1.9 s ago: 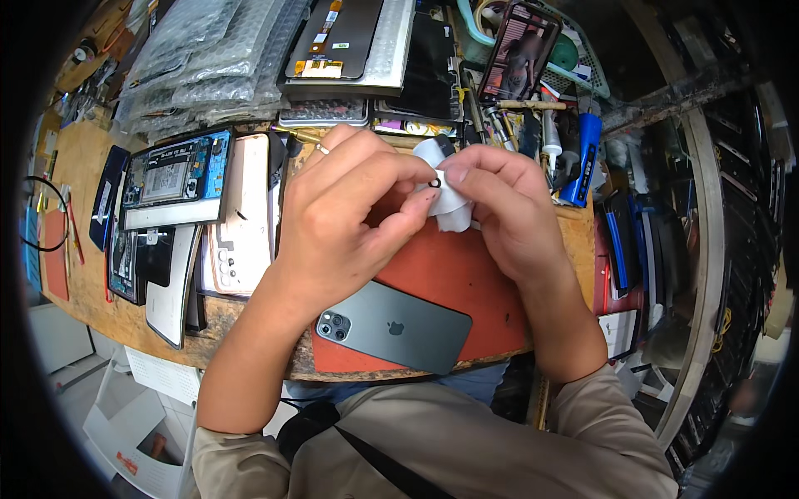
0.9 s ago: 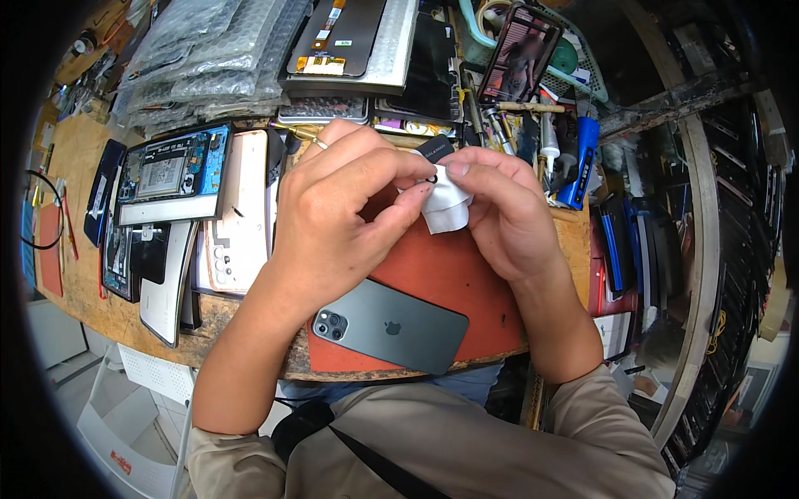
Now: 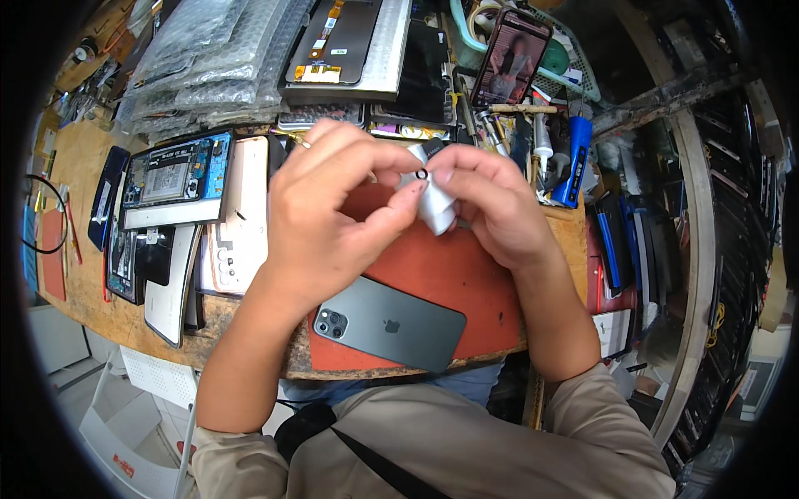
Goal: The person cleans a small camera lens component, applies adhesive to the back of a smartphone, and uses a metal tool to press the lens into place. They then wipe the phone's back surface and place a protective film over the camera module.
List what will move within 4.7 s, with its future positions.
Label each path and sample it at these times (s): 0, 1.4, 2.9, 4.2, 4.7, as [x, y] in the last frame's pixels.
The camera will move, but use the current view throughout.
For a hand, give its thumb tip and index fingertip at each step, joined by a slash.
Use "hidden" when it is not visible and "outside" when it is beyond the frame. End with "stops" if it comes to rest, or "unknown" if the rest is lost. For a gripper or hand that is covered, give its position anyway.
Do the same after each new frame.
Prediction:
white cleaning cloth: [436, 200] [409, 226] [413, 220] stops
left hand: [401, 184]/[402, 165] [380, 222]/[392, 199] [277, 367]/[266, 362] [249, 342]/[252, 336] [455, 417]/[463, 390]
right hand: [441, 167]/[423, 179] [448, 231]/[418, 214] [568, 372]/[572, 370] [626, 369]/[631, 367] [562, 403]/[558, 404]

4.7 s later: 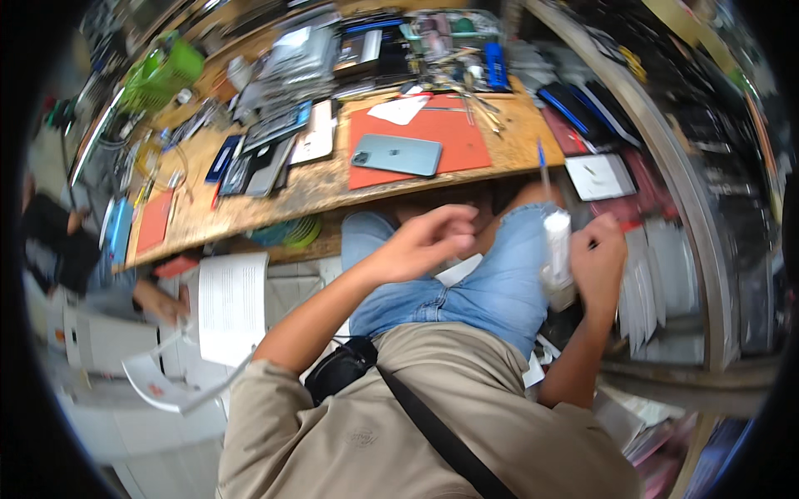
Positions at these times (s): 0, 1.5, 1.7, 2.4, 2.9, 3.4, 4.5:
adhesive dispenser gun with white cartridge: [558, 256] [407, 334] [402, 330] [416, 311] [415, 314] [410, 314] hidden
left hand: [463, 239]/[470, 224] [264, 273]/[275, 277] [263, 268]/[273, 270] [255, 281]/[274, 279] [255, 294]/[274, 290] [256, 279]/[274, 268] [407, 336]/[446, 285]
right hand: [582, 235]/[582, 242] [411, 314]/[399, 292] [413, 316]/[398, 290] [418, 296]/[396, 316] [429, 289]/[400, 311] [420, 314]/[398, 289] [697, 287]/[701, 257]

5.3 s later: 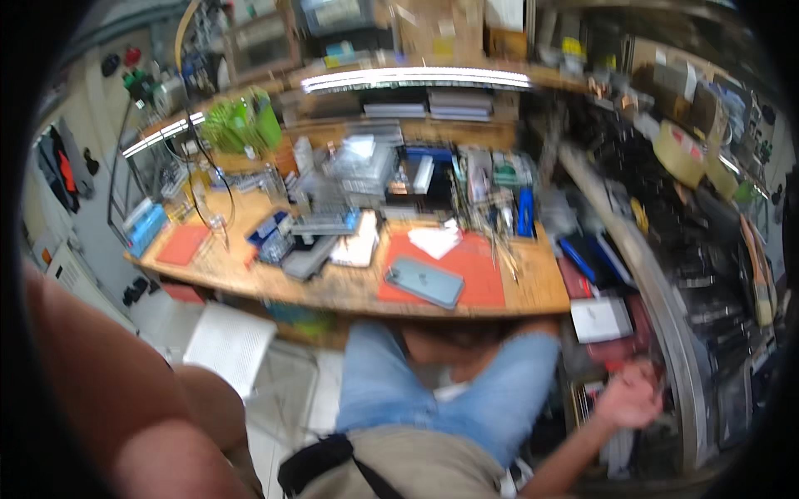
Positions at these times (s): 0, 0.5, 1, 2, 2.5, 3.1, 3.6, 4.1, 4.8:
small white glue bottle: hidden hidden hidden hidden hidden hidden hidden [324, 161] [234, 202]
right hand: [656, 392]/[654, 363] [641, 367]/[631, 344] [495, 269]/[496, 265] [483, 279]/[484, 276] [473, 282]/[477, 278] [513, 208]/[515, 208] [528, 249]/[531, 251] [520, 313]/[523, 316] [505, 277]/[510, 274]

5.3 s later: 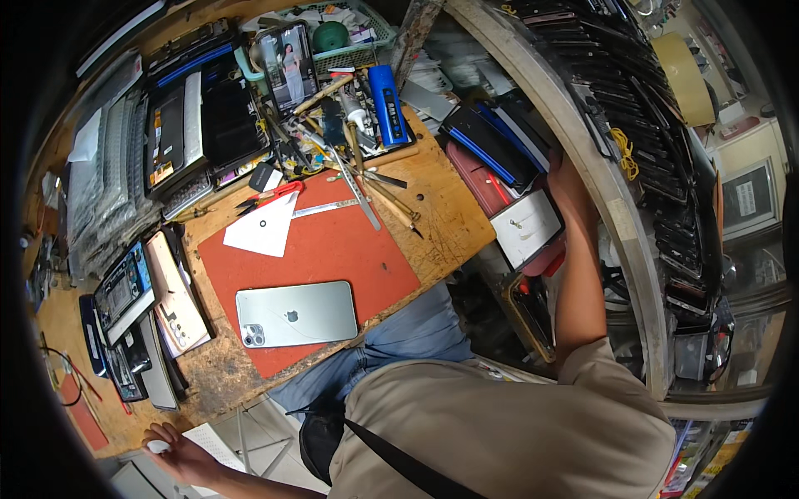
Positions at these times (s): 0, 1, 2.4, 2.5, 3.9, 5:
small white glue bottle: [159, 445] [251, 437] [228, 384] [228, 384] hidden hidden
small translucent glue bottle cap: [93, 373] [264, 426] [246, 360] [246, 360] hidden hidden
left hand: [154, 458]/[160, 446] [238, 453]/[231, 441] [228, 393]/[217, 385] [228, 393]/[216, 385] [41, 208]/[42, 205] [152, 447]/[144, 439]
right hand: [545, 150]/[561, 133] [214, 362]/[212, 357] [250, 366]/[247, 357] [249, 365]/[246, 357] [439, 241]/[439, 233] [338, 107]/[337, 95]

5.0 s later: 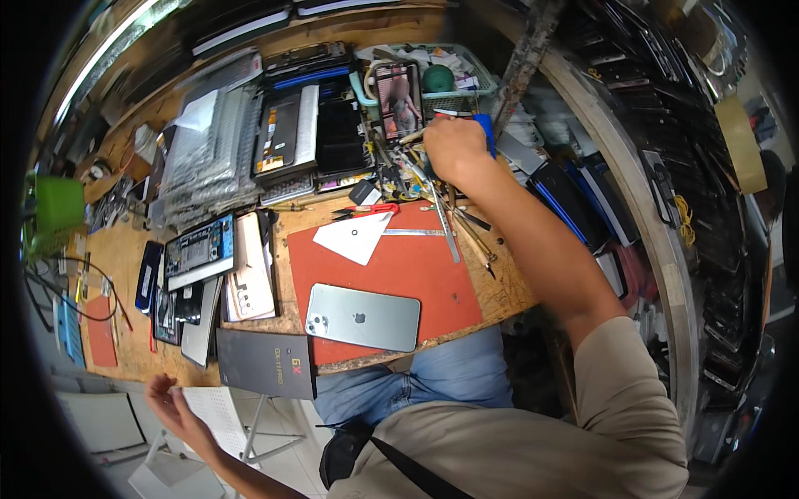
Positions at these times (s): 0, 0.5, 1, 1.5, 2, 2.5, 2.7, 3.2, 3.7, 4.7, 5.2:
white adhesive tube: hidden [473, 174] [438, 214] [468, 81] hidden hidden hidden hidden hidden hidden hidden
green rubber air blower: [437, 80] [437, 80] [437, 80] [437, 80] [437, 80] [437, 80] [437, 80] [437, 80] [422, 57] stops
left hand: [166, 386]/[162, 376] [288, 396]/[286, 387] [374, 384]/[373, 373] [396, 383]/[396, 371] [409, 396]/[409, 377] [428, 403]/[433, 388] [401, 414]/[416, 388] [397, 412]/[411, 391] [409, 403]/[414, 385] stops
right hand: [441, 145]/[441, 133] [481, 176]/[493, 169] [426, 242]/[434, 228] [464, 96]/[481, 92] [407, 67]/[412, 59] [408, 58]/[415, 54] [407, 46]/[419, 47] [436, 58]/[440, 65] [406, 46]/[422, 39] [439, 103]/[446, 95] [424, 55]/[432, 58]

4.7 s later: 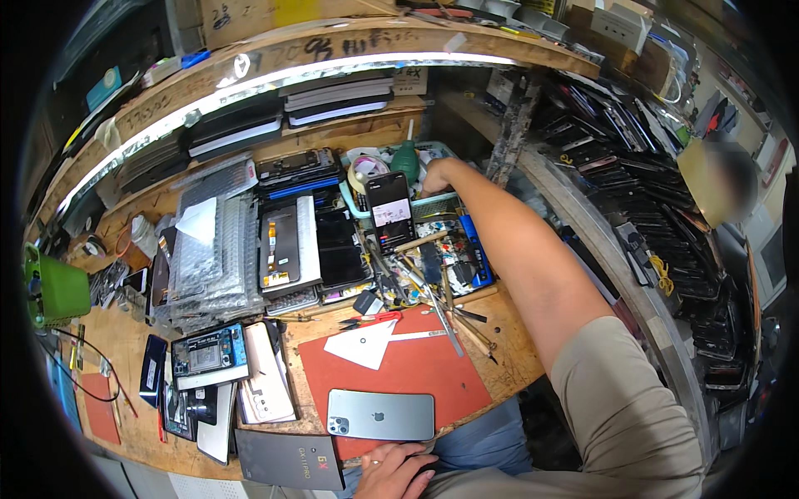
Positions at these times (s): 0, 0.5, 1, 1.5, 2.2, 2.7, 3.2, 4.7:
yellow T-7000 glue tube: hidden hidden hidden hidden [415, 164] [439, 432] [435, 395] [438, 465]
left hand: [430, 475]/[431, 460] [433, 477]/[435, 462] [433, 477]/[434, 463] [434, 478]/[437, 463] [432, 467]/[435, 455] [423, 440]/[417, 424] [399, 423]/[396, 422] [385, 484]/[394, 482]
right hand: [425, 200]/[431, 190] [409, 154]/[416, 155] [424, 184]/[442, 143] [422, 150]/[441, 133] [407, 180]/[400, 150] [428, 463]/[385, 386] [406, 213]/[396, 154] [422, 492]/[401, 466]

